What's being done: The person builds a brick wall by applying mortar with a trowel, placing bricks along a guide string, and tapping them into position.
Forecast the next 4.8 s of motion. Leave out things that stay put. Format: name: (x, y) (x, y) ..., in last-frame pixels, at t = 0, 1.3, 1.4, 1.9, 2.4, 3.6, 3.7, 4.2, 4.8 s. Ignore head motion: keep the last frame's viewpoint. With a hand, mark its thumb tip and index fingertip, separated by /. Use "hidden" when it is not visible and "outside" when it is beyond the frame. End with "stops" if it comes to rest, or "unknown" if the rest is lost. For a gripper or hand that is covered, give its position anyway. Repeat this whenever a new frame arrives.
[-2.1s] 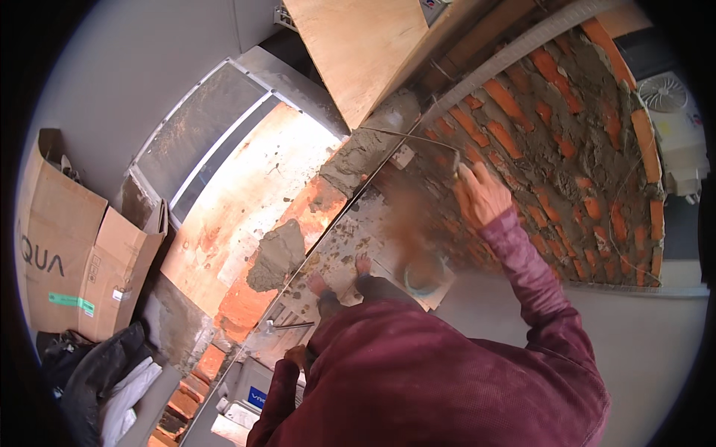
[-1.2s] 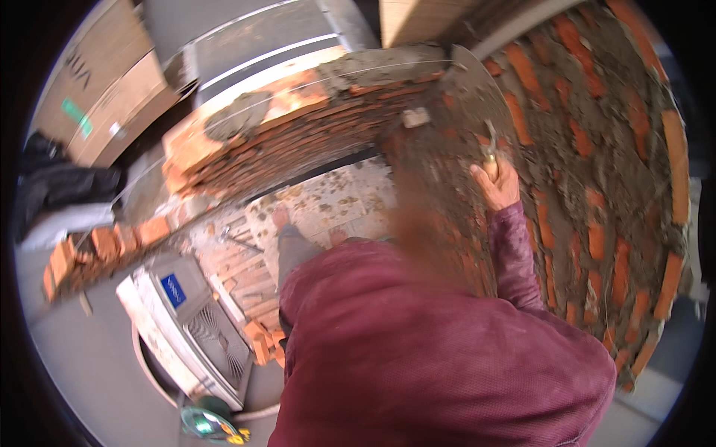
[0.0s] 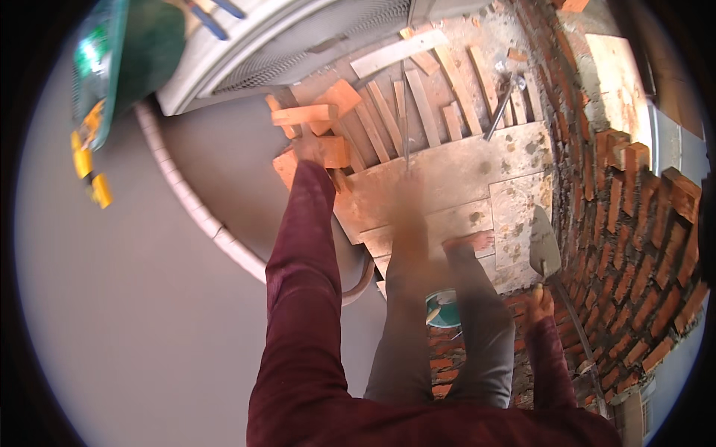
steel bricklaying trowel with wooden handle: (544, 248) hidden hidden (568, 420) (570, 404) (609, 399) (610, 399) (608, 401) outside
orange clay brick: (303, 114) (615, 268) (624, 259) (651, 397) (640, 377) (631, 361) (630, 360) (630, 361) (628, 374)
left hand: (300, 124)/(310, 132) (606, 446)/(658, 392) unknown
right hand: (526, 300)/(533, 292) (624, 446)/(638, 416) unknown

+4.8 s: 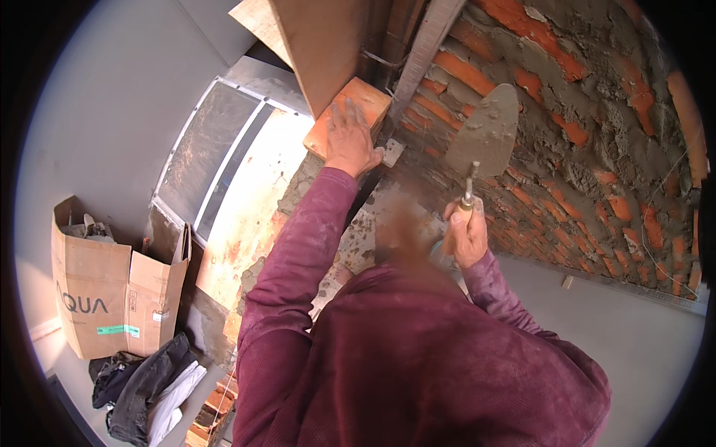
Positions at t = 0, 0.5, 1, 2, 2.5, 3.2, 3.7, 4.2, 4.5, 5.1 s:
steel bricklaying trowel with wooden handle: (484, 140) (471, 104) (503, 102) (420, 45) (385, 37) (411, 18) (400, 19) (416, 187) (405, 207) (388, 236)
orange clay brick: (350, 118) (355, 118) (359, 119) (362, 116) (364, 115) (360, 111) (357, 110) (383, 104) stops
left hand: (368, 136)/(356, 106) (339, 160)/(353, 129) (334, 156)/(351, 128) unknown
right hand: (455, 214)/(456, 206) (414, 153)/(421, 137) (419, 124)/(430, 110) (363, 89)/(366, 76) (364, 68)/(370, 53) (358, 62)/(366, 55) (375, 67)/(384, 52) (438, 219)/(437, 206) (415, 219)/(414, 212) (410, 235)/(408, 231)

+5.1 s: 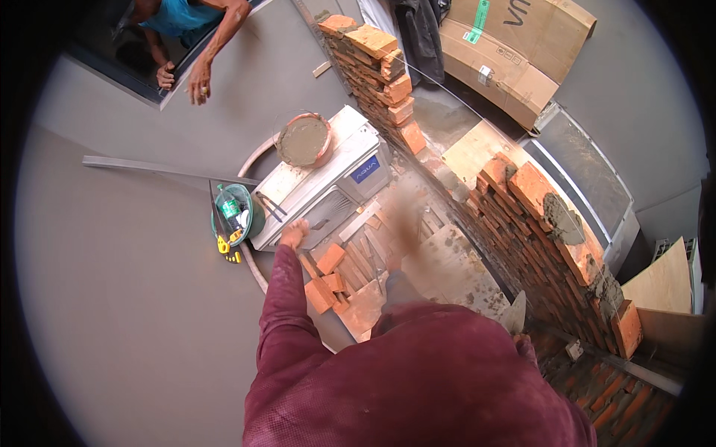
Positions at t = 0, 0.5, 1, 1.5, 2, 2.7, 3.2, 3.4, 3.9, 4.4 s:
steel bricklaying trowel with wooden handle: (515, 316) (495, 351) (435, 368) (450, 367) (437, 352) (473, 312) (485, 301) (481, 300) (469, 315) (483, 301)
reddish mortar bucket: (304, 141) (292, 150) (315, 139) (446, 247) (475, 296) (482, 298) stops
left hand: (308, 222)/(303, 221) (280, 116)/(277, 130) (324, 102)/(315, 120) (467, 231)/(453, 233) (490, 293)/(485, 295) (406, 275)/(419, 270) (388, 281)/(396, 274) (386, 281)/(392, 274) (385, 285)/(389, 277) (391, 287)/(393, 280)
right hand: (515, 337)/(513, 334) (480, 372)/(484, 374) (405, 386)/(408, 384) (420, 374)/(424, 374) (412, 363)/(415, 368) (460, 322)/(462, 322) (470, 313)/(469, 308) (470, 309)/(463, 305) (457, 324)/(456, 327) (474, 315)/(473, 309)

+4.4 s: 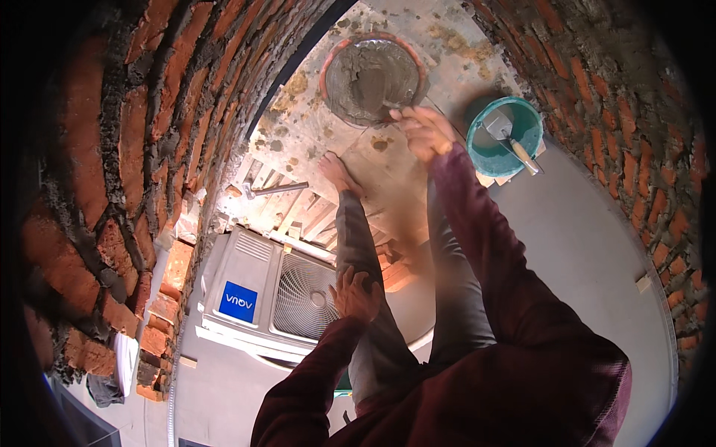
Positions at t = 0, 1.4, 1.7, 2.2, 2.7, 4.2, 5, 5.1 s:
steel bricklaying trowel with wooden handle: (377, 94) (378, 100) (404, 107) hidden hidden (395, 80) (401, 98) (410, 107)
left hand: (375, 287)/(365, 274) (372, 286)/(360, 273) (376, 276)/(360, 262) (368, 278)/(355, 266) (348, 300)/(349, 292) (386, 286)/(368, 262) (393, 280)/(373, 256) (396, 278)/(375, 255)
right hand: (412, 110)/(398, 115) (405, 132)/(407, 123) (457, 159)/(454, 145) unknown

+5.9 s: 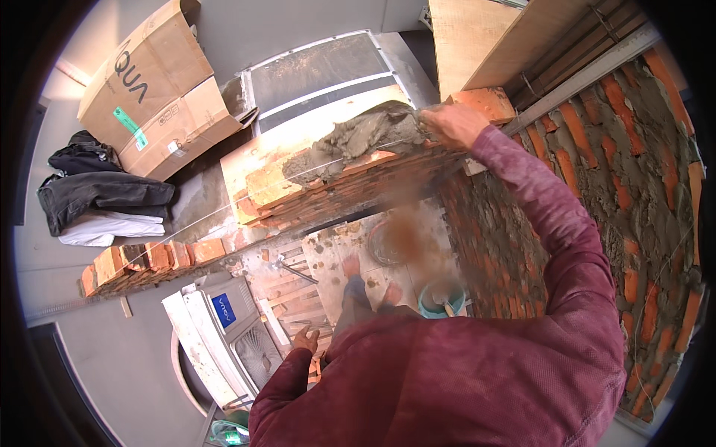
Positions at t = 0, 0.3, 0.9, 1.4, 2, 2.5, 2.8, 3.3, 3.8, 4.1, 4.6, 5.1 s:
steel bricklaying trowel with wooden handle: (386, 118) (431, 100) (411, 168) (389, 140) (427, 112) (403, 118) (449, 102) (444, 84) (438, 95) (429, 101) (368, 121) (481, 181)
left hand: (319, 332)/(308, 327) (316, 323)/(310, 322) (300, 299)/(303, 304) (321, 313)/(322, 314) (322, 314)/(323, 315) (339, 308)/(343, 311) (331, 311)/(335, 314) (341, 291)/(345, 295) (345, 320)/(348, 322) (357, 322)/(358, 321) (358, 323)/(358, 322) (366, 329)/(362, 320)
right hand: (438, 134)/(432, 122) (476, 147)/(483, 145) (437, 190)/(446, 192) (434, 142)/(454, 144) (461, 111)/(481, 118) (427, 98)/(436, 93) (468, 83)/(483, 84) (468, 96)/(471, 95) (463, 110)/(464, 107) (439, 114)/(442, 110) (382, 125)/(380, 119) (513, 240)/(520, 228)

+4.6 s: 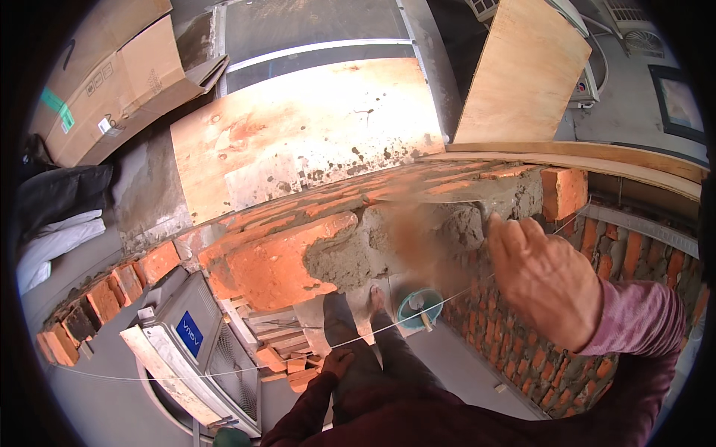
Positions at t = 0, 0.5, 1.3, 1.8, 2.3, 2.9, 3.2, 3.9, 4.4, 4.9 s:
steel bricklaying trowel with wooden handle: (492, 221) (557, 308) (396, 249) (378, 260) (382, 268) (374, 259) (378, 256) (457, 314) (470, 231) (518, 331)
left hand: (353, 357)/(350, 352) (358, 360)/(349, 344) (343, 379)/(332, 364) (335, 378)/(327, 364) (334, 377)/(327, 363) (332, 377)/(326, 363) (332, 378)/(326, 365) (340, 354)/(328, 339) (307, 371)/(298, 363) (293, 348)/(291, 343)
right hand: (521, 254)/(518, 237) (563, 383)/(568, 365) (403, 272)/(406, 264) (390, 271)/(386, 274) (385, 290)/(385, 284) (369, 282)/(372, 279) (371, 280)/(373, 278) (477, 347)/(480, 342) (517, 256)/(523, 246) (533, 372)/(539, 362)

